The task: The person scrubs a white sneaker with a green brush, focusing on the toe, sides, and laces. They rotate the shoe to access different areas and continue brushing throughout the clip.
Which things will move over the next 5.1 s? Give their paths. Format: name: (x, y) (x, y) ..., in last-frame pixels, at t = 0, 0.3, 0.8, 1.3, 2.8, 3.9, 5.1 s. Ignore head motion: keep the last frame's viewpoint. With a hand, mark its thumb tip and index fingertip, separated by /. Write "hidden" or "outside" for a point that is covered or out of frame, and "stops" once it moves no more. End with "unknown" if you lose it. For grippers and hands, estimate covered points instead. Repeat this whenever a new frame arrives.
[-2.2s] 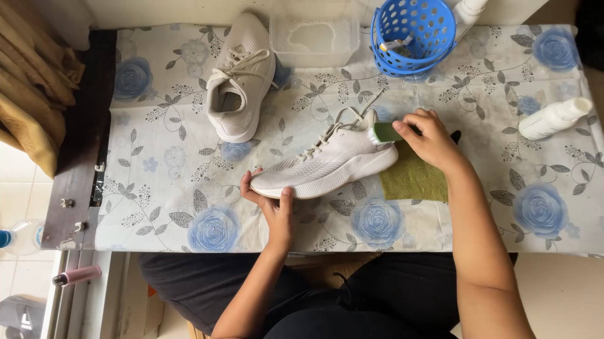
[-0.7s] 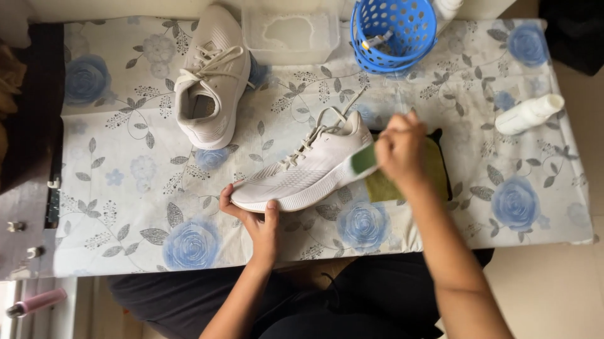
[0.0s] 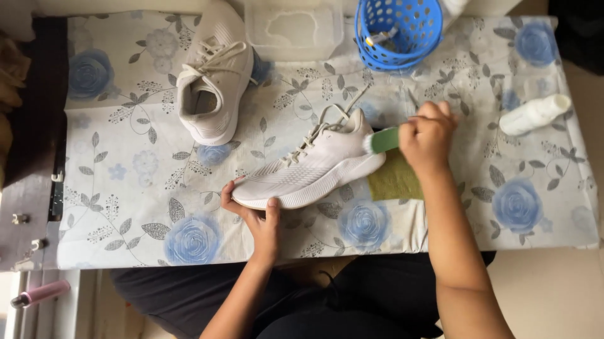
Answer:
white sneaker: (311, 169) (309, 171) (312, 172) (317, 175) (316, 182) (316, 190) (313, 172)
green scrub brush: (387, 140) (349, 175) (367, 159) (377, 140) (372, 133) (359, 145) (366, 160)
left hand: (279, 198)/(232, 185) (279, 201)/(231, 189) (280, 205)/(232, 191) (285, 207)/(236, 198) (292, 217)/(243, 207) (293, 221)/(244, 207) (280, 202)/(235, 185)
right hand: (413, 122)/(414, 134) (372, 150)/(376, 158) (392, 135)/(395, 147) (401, 120)/(402, 133) (379, 107)/(392, 122) (361, 116)/(379, 126) (369, 128)/(388, 141)

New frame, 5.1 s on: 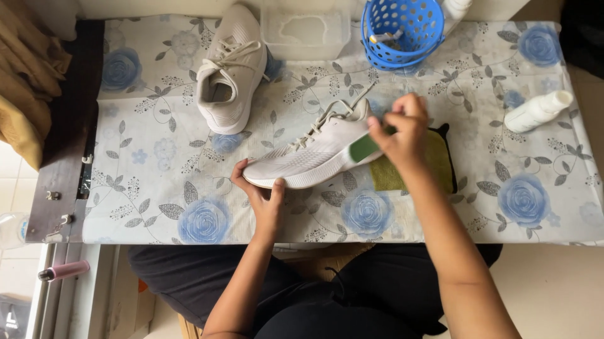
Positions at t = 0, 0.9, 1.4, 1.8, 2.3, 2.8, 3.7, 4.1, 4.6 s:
white sneaker: (315, 153) (314, 154) (316, 153) (317, 154) (318, 155) (314, 159) (319, 158) (321, 158) (321, 180)
green scrub brush: (366, 147) (370, 139) (391, 125) (389, 125) (373, 136) (369, 151) (400, 135) (410, 125) (370, 48)
left hand: (283, 178)/(244, 163) (284, 181)/(245, 164) (285, 182)/(246, 169) (286, 183)/(247, 171) (288, 187)/(248, 173) (289, 190)/(249, 176) (290, 190)/(249, 177) (290, 192)/(247, 174) (295, 218)/(249, 188)
right hand: (369, 116)/(388, 129) (376, 112)/(392, 128) (401, 106)/(417, 123) (401, 106)/(412, 119) (381, 115)/(400, 108) (373, 128)/(387, 127) (408, 118)/(429, 115) (420, 108)/(435, 116) (382, 73)/(383, 73)

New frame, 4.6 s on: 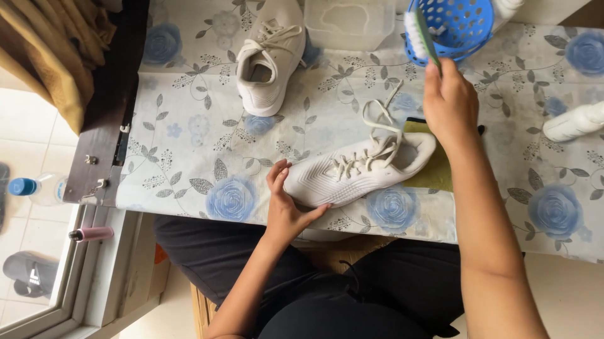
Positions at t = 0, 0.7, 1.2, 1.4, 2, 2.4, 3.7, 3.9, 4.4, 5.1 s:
white sneaker: (359, 169) (355, 170) (352, 173) (359, 174) (345, 176) (347, 163) (357, 146) (352, 151) (351, 160) (353, 165)
green scrub brush: (422, 40) (362, 16) (364, 24) (389, 16) (489, 74) (457, 158) (341, 154) (422, 145) (417, 157) (373, 178)
left hand: (327, 205)/(288, 170) (330, 208)/(286, 170) (331, 209)/(281, 178) (333, 207)/(290, 187) (409, 188)/(406, 156) (414, 175)/(401, 157) (311, 137)/(285, 111) (308, 152)/(276, 128) (310, 173)/(275, 150) (318, 184)/(280, 160)
right hand: (433, 66)/(431, 67) (381, 34)/(380, 25) (386, 37)/(380, 34) (406, 29)/(395, 30) (485, 117)/(466, 93) (461, 179)/(446, 175) (352, 178)/(357, 162) (426, 167)/(437, 157) (419, 180)/(428, 168) (376, 204)/(381, 204)

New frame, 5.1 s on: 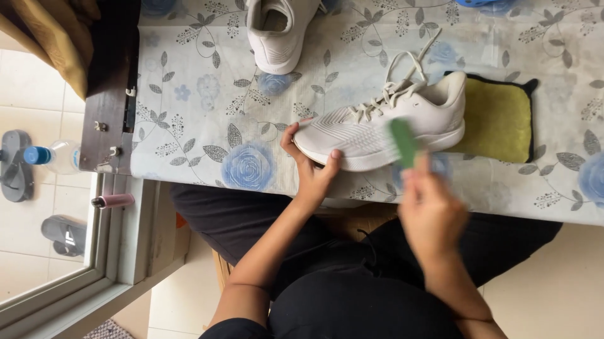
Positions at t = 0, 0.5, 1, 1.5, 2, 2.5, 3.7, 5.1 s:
white sneaker: (381, 128) (381, 133) (383, 135) (382, 130) (384, 130) (390, 131) (388, 133) (392, 136)
green scrub brush: (404, 143) (457, 132) (459, 132) (425, 143) (393, 158) (380, 166) (431, 144) (338, 165)
left hand: (341, 150)/(297, 124) (336, 156)/(298, 130) (358, 175)/(293, 125) (356, 171)/(292, 130) (359, 169)/(295, 125) (359, 172)/(302, 129) (359, 176)/(308, 131) (358, 188)/(300, 134)
right hand: (406, 172)/(411, 172) (459, 158)/(473, 146) (451, 163)/(467, 145) (420, 169)/(427, 159) (398, 182)/(407, 168) (386, 192)/(398, 174) (433, 175)/(449, 157) (346, 192)/(354, 168)

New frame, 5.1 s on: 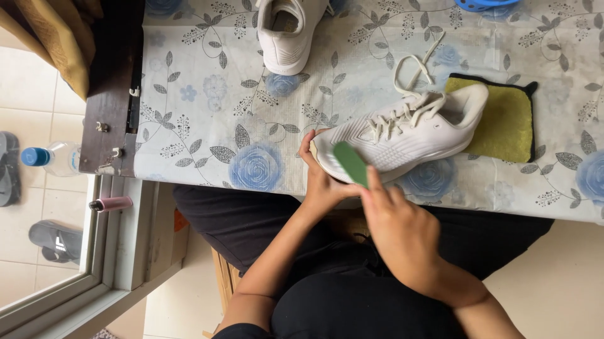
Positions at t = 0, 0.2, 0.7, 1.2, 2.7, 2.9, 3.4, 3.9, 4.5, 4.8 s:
green scrub brush: (352, 165) (338, 155) (321, 146) (317, 152) (332, 139) (365, 181) (421, 162) (350, 165) (359, 140) (355, 161)
left hand: (367, 188)/(309, 135) (365, 184)/(314, 138) (352, 173)/(318, 145) (345, 177)/(319, 148) (349, 165)/(316, 143) (373, 192)/(324, 142) (372, 187)/(313, 127) (373, 185)/(325, 137) (370, 184)/(324, 142) (369, 182)/(324, 143)
right hand: (361, 192)/(369, 168) (349, 179)/(358, 157) (329, 171)/(340, 147) (323, 179)/(336, 160) (337, 163)/(351, 143) (376, 208)/(384, 183) (432, 191)/(437, 172) (363, 191)/(366, 169) (367, 166)/(376, 148) (363, 189)/(370, 167)

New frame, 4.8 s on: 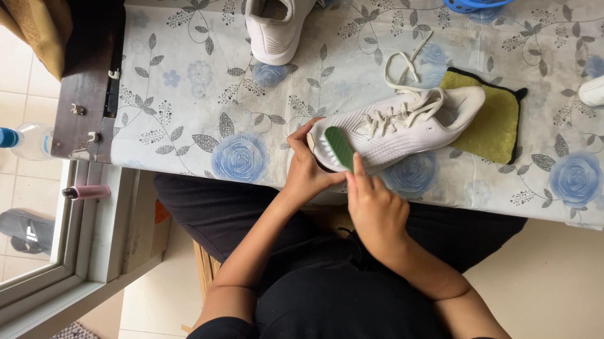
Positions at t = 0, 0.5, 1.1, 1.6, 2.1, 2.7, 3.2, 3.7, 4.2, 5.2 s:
white sneaker: (396, 130) (397, 137) (387, 134) (414, 130) (395, 133) (379, 127) (361, 124) (358, 120) (353, 122) (353, 127)
green scrub brush: (340, 149) (518, 133) (491, 141) (469, 142) (461, 141) (467, 138) (426, 132) outside (432, 31) (466, 143)
left hand: (354, 171)/(310, 129) (351, 160)/(289, 117) (438, 149)/(443, 130) (444, 130)/(429, 123) (430, 119)/(423, 124) (439, 115)/(427, 115) (391, 174)/(402, 77) (416, 128)/(394, 56) (413, 130)/(381, 62) (392, 169)/(412, 113)
right hand: (347, 177)/(355, 155) (512, 163)/(520, 143) (489, 167)/(492, 152) (476, 164)/(482, 147) (462, 161)/(473, 144) (464, 166)/(460, 151) (431, 156)/(424, 154) outside unknown

